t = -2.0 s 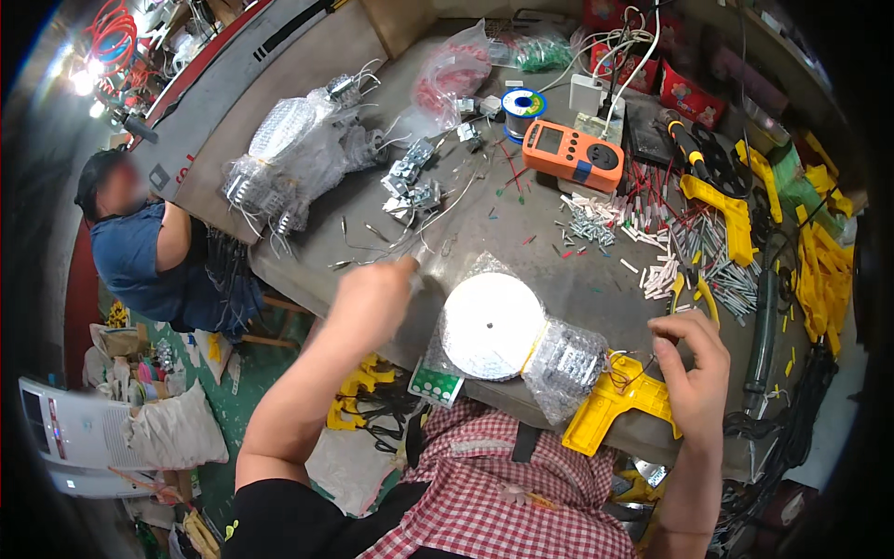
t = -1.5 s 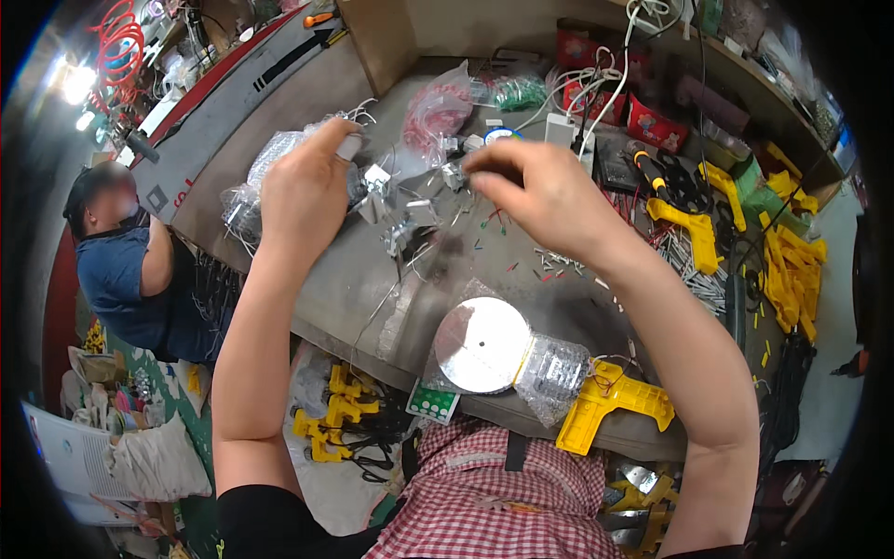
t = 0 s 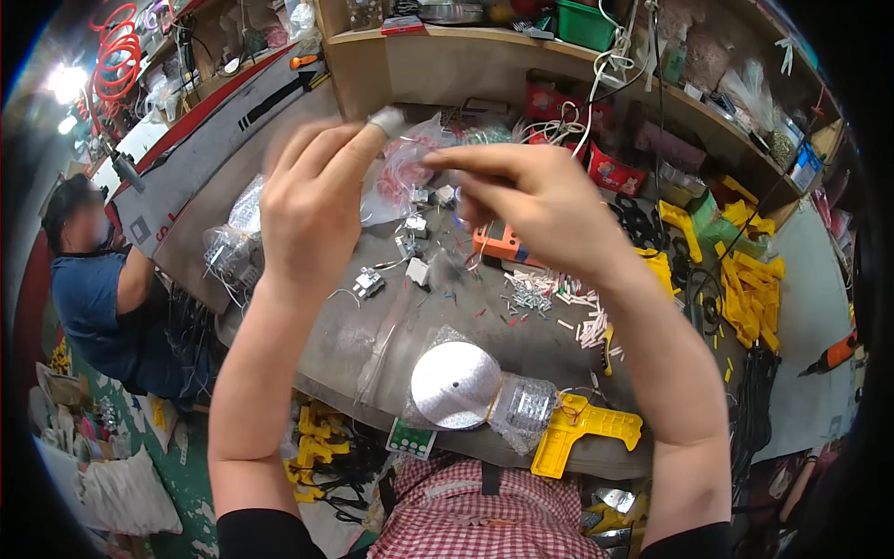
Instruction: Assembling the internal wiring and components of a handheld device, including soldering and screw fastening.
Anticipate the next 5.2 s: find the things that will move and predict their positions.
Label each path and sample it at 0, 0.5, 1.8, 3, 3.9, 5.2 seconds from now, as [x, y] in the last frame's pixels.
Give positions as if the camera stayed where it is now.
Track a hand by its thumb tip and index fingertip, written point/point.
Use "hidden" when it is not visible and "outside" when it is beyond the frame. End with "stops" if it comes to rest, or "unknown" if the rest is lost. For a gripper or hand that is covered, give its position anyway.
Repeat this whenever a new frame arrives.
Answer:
small metal and ceramic thermostat: hidden hidden hidden [571, 465] [558, 453] hidden
left hand: [345, 180]/[378, 133] [483, 457]/[514, 437] [493, 430]/[524, 372] [509, 425]/[533, 364] [522, 446]/[565, 415] [492, 379]/[514, 355]
right hand: [465, 178]/[438, 162] [597, 482]/[579, 464] [551, 443]/[556, 423] [576, 465]/[591, 437] [554, 468]/[560, 435] [513, 417]/[527, 408]

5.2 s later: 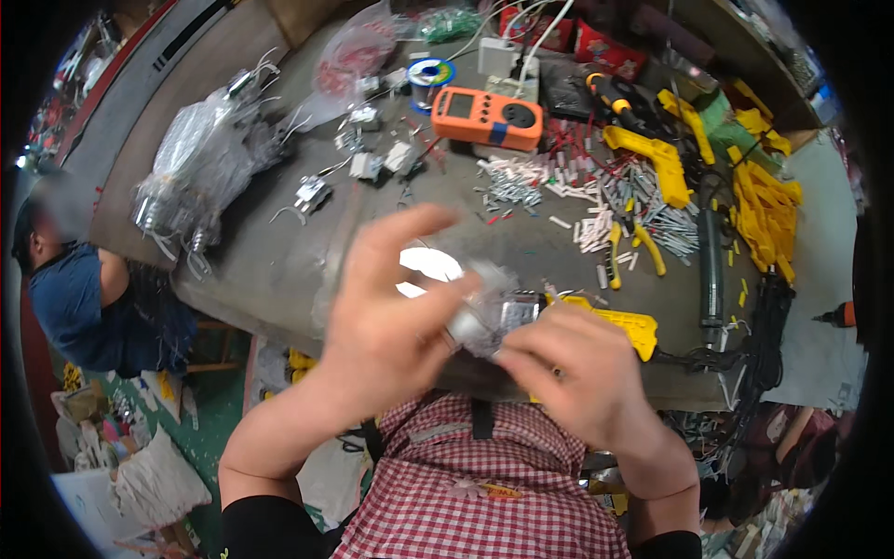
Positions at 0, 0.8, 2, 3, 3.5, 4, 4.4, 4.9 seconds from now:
black and yellow soldering iron: [616, 105] [723, 149] [683, 192] [658, 196] [659, 196] [658, 196] [643, 181] [628, 175]
thin solder wire: hidden [562, 257] [561, 252] [556, 281] [559, 281] [518, 267] [514, 280] [518, 275]
left hand: [466, 314]/[493, 280] [539, 253]/[545, 232] [546, 252]/[555, 232] [524, 263]/[553, 254] [525, 264]/[555, 253] [492, 257]/[511, 239] [479, 280]/[485, 257] [485, 277]/[495, 254]
right hand: [498, 367]/[516, 353] [726, 138]/[718, 136] [696, 167]/[681, 178] [658, 165]/[647, 183] [656, 163]/[645, 181] [656, 161]/[644, 178] [657, 145]/[645, 167] [640, 139]/[631, 163]

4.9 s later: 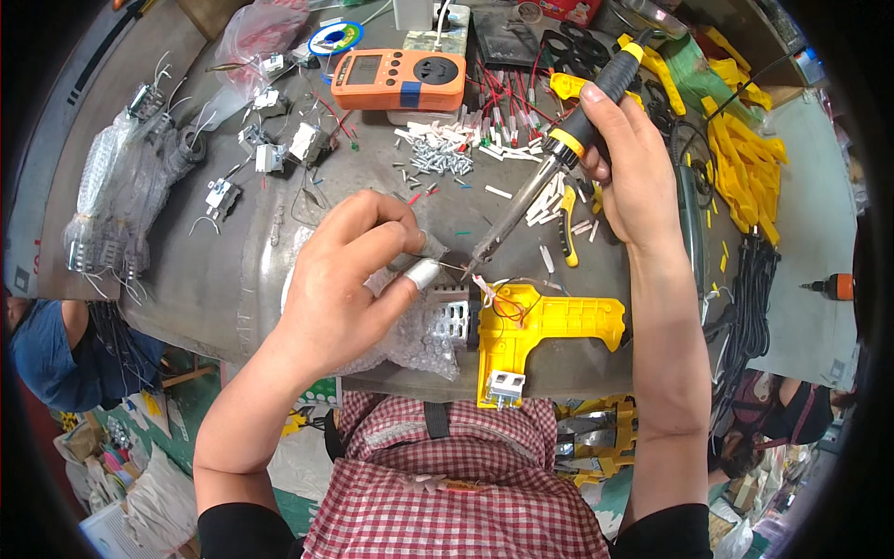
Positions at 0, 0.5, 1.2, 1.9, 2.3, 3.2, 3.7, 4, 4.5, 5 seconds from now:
black and yellow soldering iron: [574, 133] [616, 148] [649, 307] [653, 316] [647, 325] [644, 328] [659, 342] [654, 335] [663, 335] [662, 333]
thin solder wire: [447, 266] [399, 270] [480, 366] [483, 362] [361, 280] stops
left hand: [404, 276]/[409, 249] [386, 296]/[398, 269] [447, 372]/[460, 357] [454, 370]/[465, 356] [422, 348]/[413, 329] [467, 361]/[486, 340] [471, 372]/[488, 353] [475, 369]/[489, 352] stops
right hand: [591, 85]/[580, 117] [643, 115]/[625, 135] [683, 278]/[665, 265] [688, 295]/[675, 280] [674, 309]/[674, 290] [672, 316]/[675, 292] [690, 325]/[688, 304] [686, 320]/[687, 302] [697, 320]/[691, 302] [689, 318]/[684, 304]

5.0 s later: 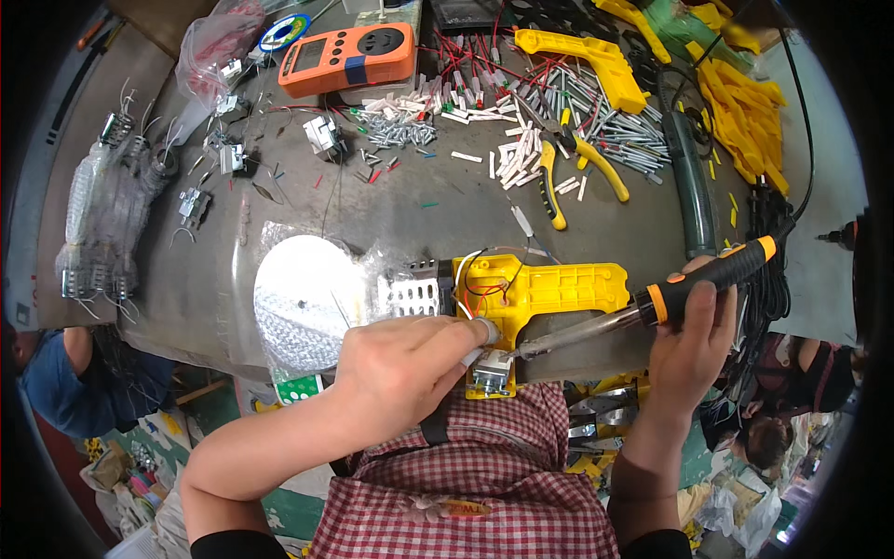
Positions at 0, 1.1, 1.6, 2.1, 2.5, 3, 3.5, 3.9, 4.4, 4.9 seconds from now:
black and yellow soldering iron: [672, 296] [670, 298] [669, 301] [670, 298] [670, 295] [669, 299] [669, 303] [668, 303] [659, 304] [654, 311]
thin solder wire: [326, 268] [326, 268] [326, 268] [394, 370] [463, 350] [475, 353] [481, 351] [331, 234] stops
left hand: [460, 360]/[477, 336] [458, 359]/[475, 314] [454, 364]/[474, 336] [364, 377]/[385, 356] [420, 373]/[446, 347] [432, 370]/[455, 350] [445, 368]/[463, 348] [445, 351]/[447, 299] [509, 285]/[518, 270] [466, 352]/[475, 331]
right hand: [702, 275]/[694, 261] [703, 278]/[691, 264] [704, 280]/[692, 265] [695, 276]/[691, 259] [699, 272]/[690, 255] [701, 277]/[690, 258] [697, 281]/[695, 264] [691, 283]/[694, 262] [675, 291]/[683, 267] [674, 302]/[678, 273]

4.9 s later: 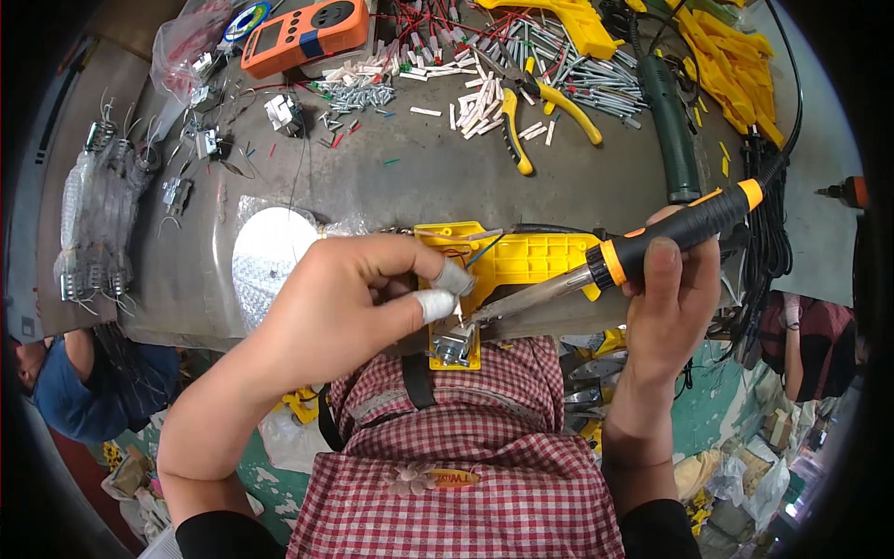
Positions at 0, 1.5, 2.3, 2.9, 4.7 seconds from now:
black and yellow soldering iron: [630, 254] [725, 76] outside stops
left hand: [432, 308]/[441, 286] [449, 335]/[464, 315] [449, 338]/[471, 311] [451, 335]/[465, 308] [453, 331]/[466, 308]
right hand: [652, 243]/[659, 215] [730, 92]/[731, 69] [492, 263]/[494, 247] [457, 233]/[472, 226] [464, 233]/[478, 217]

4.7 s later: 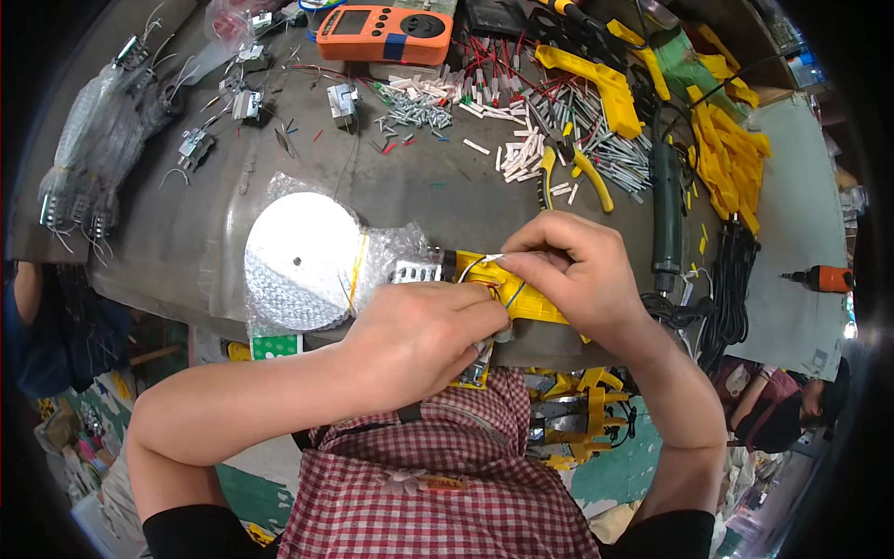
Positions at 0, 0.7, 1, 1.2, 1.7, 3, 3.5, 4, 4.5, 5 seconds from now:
yellow-handled device with round silver plate: [425, 274] [425, 274] [425, 274] [425, 274] [430, 270] [428, 242] [427, 236] [425, 238] [404, 253] [408, 256]
bundled black power cord: [670, 310] [670, 310] [670, 310] [677, 312] [650, 306] [650, 306] [650, 306] [650, 306] [650, 306] [646, 324]
small metal and ceramic thermostat: [472, 372] [472, 372] [472, 372] [472, 372] [469, 365] [472, 339] [472, 337] [473, 335] [453, 335] [447, 340]
left hand: [470, 349]/[492, 330] [459, 350]/[493, 328] [454, 343]/[484, 326] [451, 342]/[481, 326] [447, 342]/[468, 320] [449, 312]/[472, 295] [421, 290]/[474, 276] [424, 301]/[471, 282] [418, 329]/[463, 304] [420, 369]/[455, 342]
right hand: [505, 264]/[517, 254] [496, 285]/[495, 267] [617, 315]/[627, 284] [615, 309]/[623, 284] [489, 383]/[517, 341] [470, 363]/[493, 312] [469, 364]/[491, 315] [467, 362]/[490, 313] [586, 339]/[603, 312] [689, 332]/[693, 317]

